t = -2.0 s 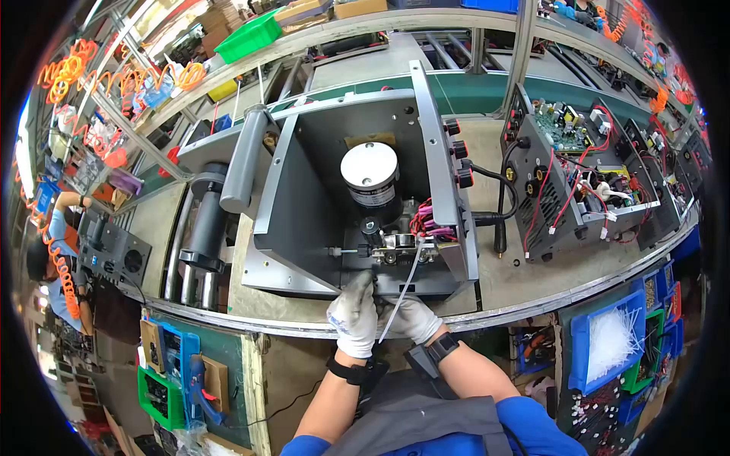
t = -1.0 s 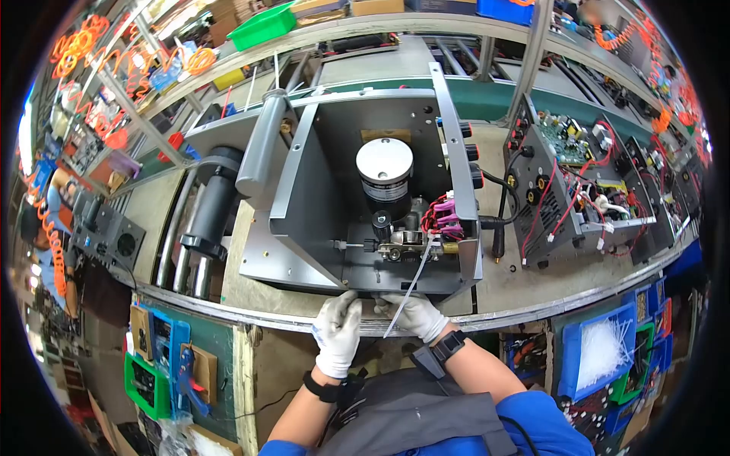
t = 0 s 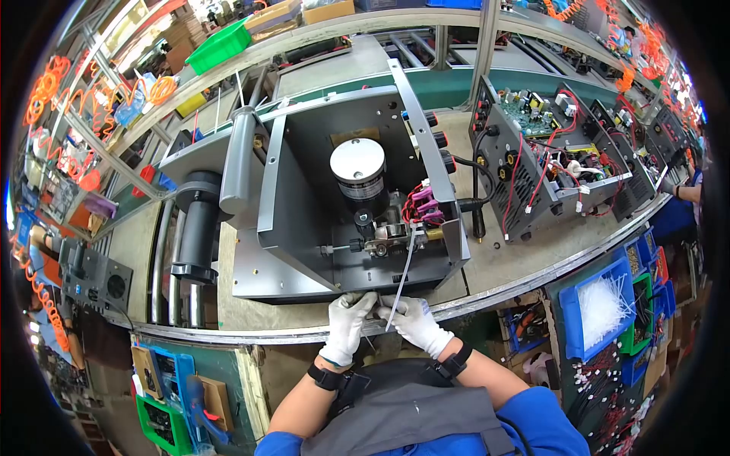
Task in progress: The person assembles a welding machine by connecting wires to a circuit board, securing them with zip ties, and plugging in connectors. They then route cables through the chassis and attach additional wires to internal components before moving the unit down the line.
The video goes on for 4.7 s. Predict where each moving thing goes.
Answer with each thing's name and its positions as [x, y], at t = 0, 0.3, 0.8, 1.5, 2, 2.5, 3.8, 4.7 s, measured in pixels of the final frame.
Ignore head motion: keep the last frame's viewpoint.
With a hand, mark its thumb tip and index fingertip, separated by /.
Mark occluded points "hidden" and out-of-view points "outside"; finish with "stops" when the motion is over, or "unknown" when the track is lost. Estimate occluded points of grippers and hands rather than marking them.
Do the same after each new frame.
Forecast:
welding machine with wire feeder and handle: [339, 196] [339, 196] [339, 196] [341, 195] [344, 195] [326, 197] [237, 203] [237, 203]
open welding machine chassis with green circuit board: [542, 154] [542, 154] [542, 154] [542, 154] [542, 154] [542, 154] [558, 141] [528, 131]
left hand: [373, 295]/[375, 298] [374, 294]/[375, 300] [368, 292]/[372, 295] [376, 295]/[380, 295] [370, 291]/[367, 302] [327, 339]/[334, 340] [477, 186]/[466, 191] [436, 169]/[445, 181]
right hand: [380, 310]/[378, 306] [375, 309]/[375, 310] [377, 301]/[377, 309] [380, 300]/[382, 303] [377, 295]/[378, 294] [447, 285]/[456, 249] [615, 188]/[611, 176] [587, 167]/[579, 161]

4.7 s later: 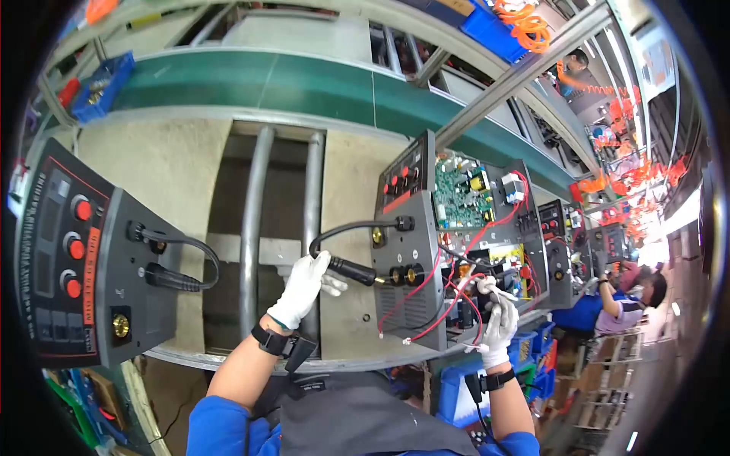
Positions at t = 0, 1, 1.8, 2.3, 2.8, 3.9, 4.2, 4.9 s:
open welding machine chassis with green circuit board: [456, 245] [464, 238] [476, 247] [496, 243] [493, 237] [450, 233] stops
white zip tie: hidden hidden hidden hidden hidden [499, 254] [504, 233] [510, 199]
left hand: [326, 252]/[333, 264] [343, 294]/[344, 272] [358, 299]/[333, 279] [442, 346]/[453, 326] [455, 349]/[464, 330] [471, 245]/[462, 240] [475, 236]/[466, 233] [464, 243]/[466, 235]
right hand: [498, 306]/[494, 294] [496, 308]/[491, 298] [491, 310]/[486, 301] [558, 290]/[557, 284] [555, 288]/[554, 281] [512, 248]/[504, 247] [515, 220]/[510, 222] [512, 229]/[505, 228]

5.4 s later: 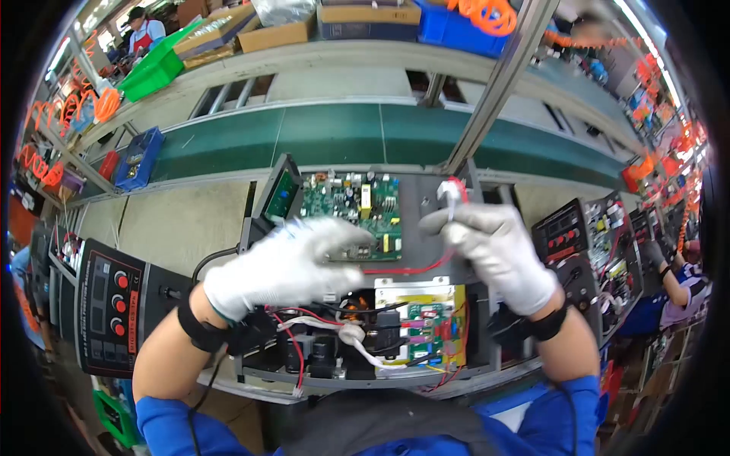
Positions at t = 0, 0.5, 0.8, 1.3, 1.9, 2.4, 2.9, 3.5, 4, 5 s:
white zip tie: [451, 210] [457, 264] [422, 239] [430, 230] [418, 233] [414, 232] [411, 237] [415, 255] [416, 262] hidden
left hand: [357, 289]/[362, 237] [402, 308]/[395, 292] [396, 273]/[391, 265] [400, 274]/[400, 266] [400, 272]/[396, 263] [409, 285]/[406, 282] [396, 281]/[404, 275] [402, 280]/[406, 272] [408, 276]/[402, 230] [390, 269]/[406, 236]
right hand: [443, 233]/[426, 231] [443, 279]/[421, 280] [437, 237]/[434, 225] [433, 216]/[430, 223] [416, 232]/[412, 233] [415, 236]/[413, 240] [410, 249]/[406, 251] [419, 259]/[419, 255] [426, 257]/[419, 257] [592, 338]/[587, 337]

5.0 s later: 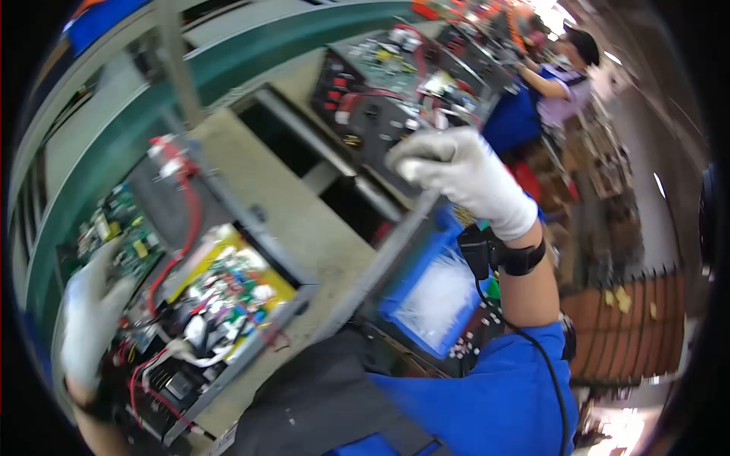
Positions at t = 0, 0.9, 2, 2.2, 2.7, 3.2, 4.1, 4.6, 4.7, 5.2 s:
white zip tie: hidden [468, 238] [128, 282] [128, 282] [126, 281] [127, 283] [136, 285] [128, 296] [129, 296] [137, 294]
left hand: [121, 287]/[116, 245] [117, 401]/[99, 375] [131, 335]/[127, 339] [131, 337]/[128, 340] [134, 340]/[134, 344] [137, 341]/[133, 342] [160, 318]/[162, 315] [128, 311]/[127, 306] [123, 298]/[123, 296] [141, 307]/[115, 277]
right hand: [404, 178]/[402, 179] [483, 220]/[475, 229] [120, 268]/[123, 269] [116, 268]/[123, 269] [114, 267]/[120, 266] [116, 272]/[122, 270] [131, 289]/[128, 288] [137, 296]/[141, 293] stops

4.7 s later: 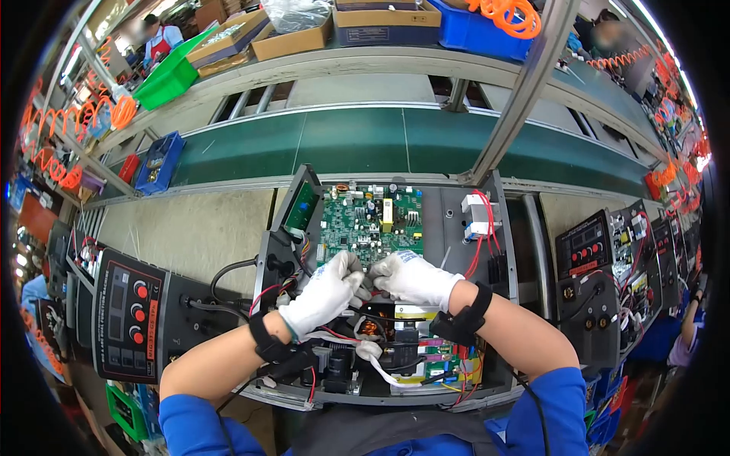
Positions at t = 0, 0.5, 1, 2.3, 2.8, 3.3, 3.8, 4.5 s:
thin black wire with white connector: [370, 314] [370, 314] [370, 314] [370, 314] [370, 314] [329, 300] [333, 395] [347, 375]
left hand: [363, 278]/[361, 274] [365, 293]/[355, 248] [368, 298]/[356, 250] [367, 295]/[357, 248] [371, 295]/[364, 285] [263, 270]/[261, 262] [267, 281]/[278, 272] [257, 246]/[259, 248]
right hand: [378, 287]/[375, 285] [378, 284]/[375, 283] [375, 289]/[375, 286] [377, 286]/[380, 288] [371, 299]/[367, 300] [344, 288]/[347, 282] [331, 412]/[317, 389] [296, 295]/[291, 280]

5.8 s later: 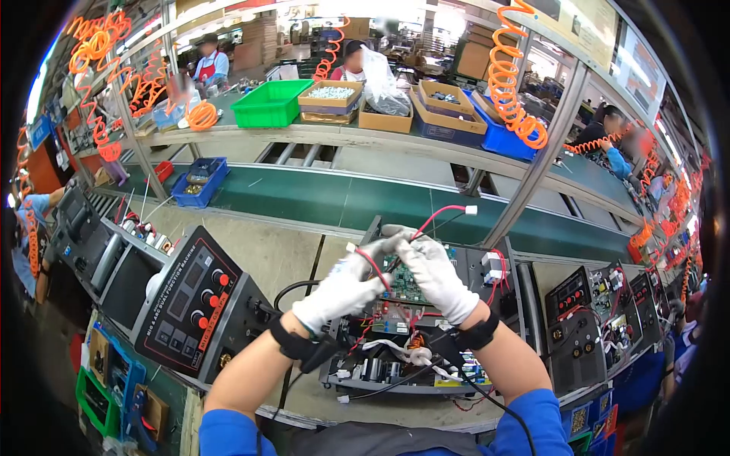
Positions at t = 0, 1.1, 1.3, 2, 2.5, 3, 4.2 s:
red wire with white connector: [437, 217] [411, 209] [423, 222] [414, 236] [454, 228] [403, 232] [380, 232]
left hand: [384, 273]/[385, 250] [409, 250]/[408, 246] [395, 233]/[389, 230] [388, 237]/[384, 235] [420, 244]/[414, 242] [390, 241]/[391, 232] [368, 242]/[367, 242]
right hand: [396, 248]/[390, 240] [432, 256]/[426, 253] [471, 254]/[463, 249] [469, 263]/[463, 258] [469, 235]/[468, 213] [421, 245]/[420, 239] [393, 235]/[395, 233]

